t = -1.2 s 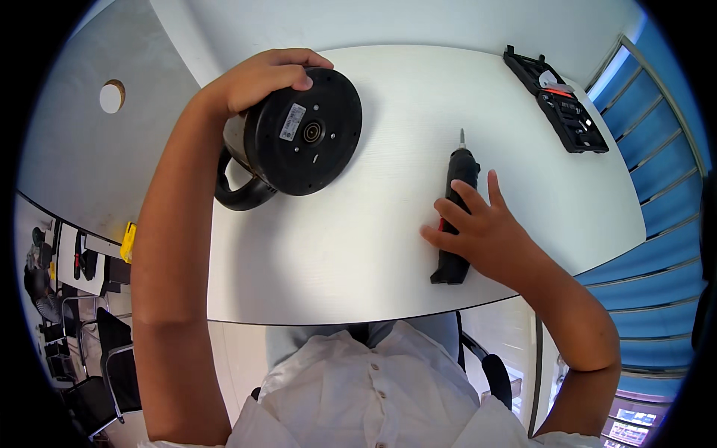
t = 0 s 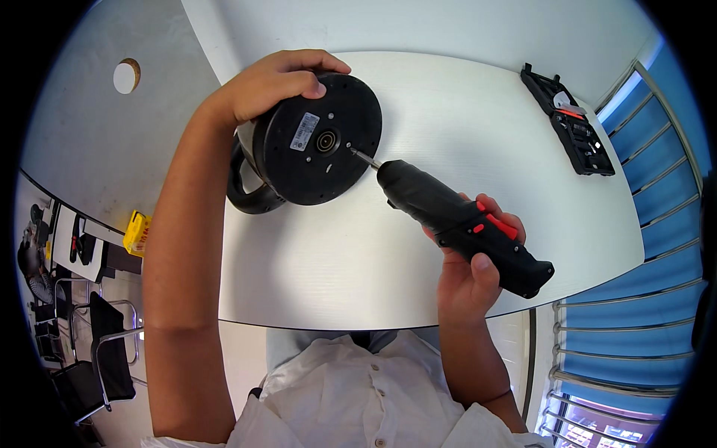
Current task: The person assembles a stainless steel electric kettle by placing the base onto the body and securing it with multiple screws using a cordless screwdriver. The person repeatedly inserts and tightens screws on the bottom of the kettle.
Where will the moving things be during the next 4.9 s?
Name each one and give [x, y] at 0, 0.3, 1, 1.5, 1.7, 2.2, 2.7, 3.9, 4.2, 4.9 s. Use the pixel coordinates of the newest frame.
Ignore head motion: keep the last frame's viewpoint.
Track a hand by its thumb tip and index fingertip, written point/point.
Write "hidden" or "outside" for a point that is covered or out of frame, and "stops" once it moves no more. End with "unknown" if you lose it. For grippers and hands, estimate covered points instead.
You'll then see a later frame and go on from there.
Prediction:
black and red cordless screwdriver: [454, 221] [452, 221] [448, 215] [444, 228] [443, 228] [442, 232] [435, 241] [569, 252] [570, 266] [543, 263]
stainless steel electric kettle with black base: [309, 139] [309, 140] [313, 147] [313, 147] [313, 146] [314, 148] [312, 151] stops
left hand: [316, 92]/[344, 76] [315, 94]/[343, 77] [320, 109]/[346, 87] [321, 110]/[345, 86] [317, 110]/[342, 86] [320, 116]/[344, 89] [319, 118]/[343, 89] [314, 118]/[339, 90] [314, 119]/[339, 91] [311, 127]/[335, 93]
right hand: [478, 256]/[507, 208] [475, 254]/[506, 208] [466, 242]/[495, 204] [453, 257]/[494, 221] [450, 260]/[489, 228] [440, 267]/[486, 230] [423, 281]/[474, 247] [615, 282]/[615, 252] [618, 293]/[627, 264] [587, 278]/[607, 243]

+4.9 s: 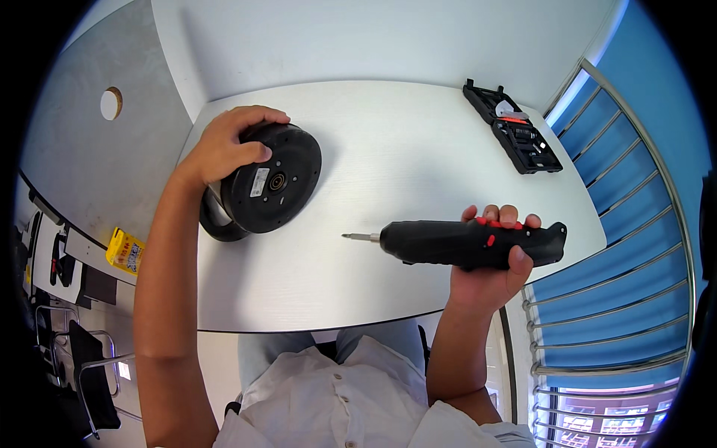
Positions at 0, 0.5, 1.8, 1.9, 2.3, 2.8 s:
black and red cordless screwdriver: [462, 243] [454, 254] [424, 227] [420, 227] [414, 229] [414, 229]
stainless steel electric kettle with black base: [263, 177] [263, 178] [265, 177] [263, 178] [245, 175] [259, 172]
left hand: [263, 153]/[283, 124] [262, 155]/[282, 125] [263, 161]/[284, 126] [264, 161]/[278, 123] [257, 172]/[264, 127] [230, 245]/[248, 185]
right hand: [515, 254]/[533, 221] [516, 225]/[500, 202] [432, 209]/[462, 186] [431, 206]/[459, 189] [465, 218]/[462, 213] [526, 260]/[470, 208]

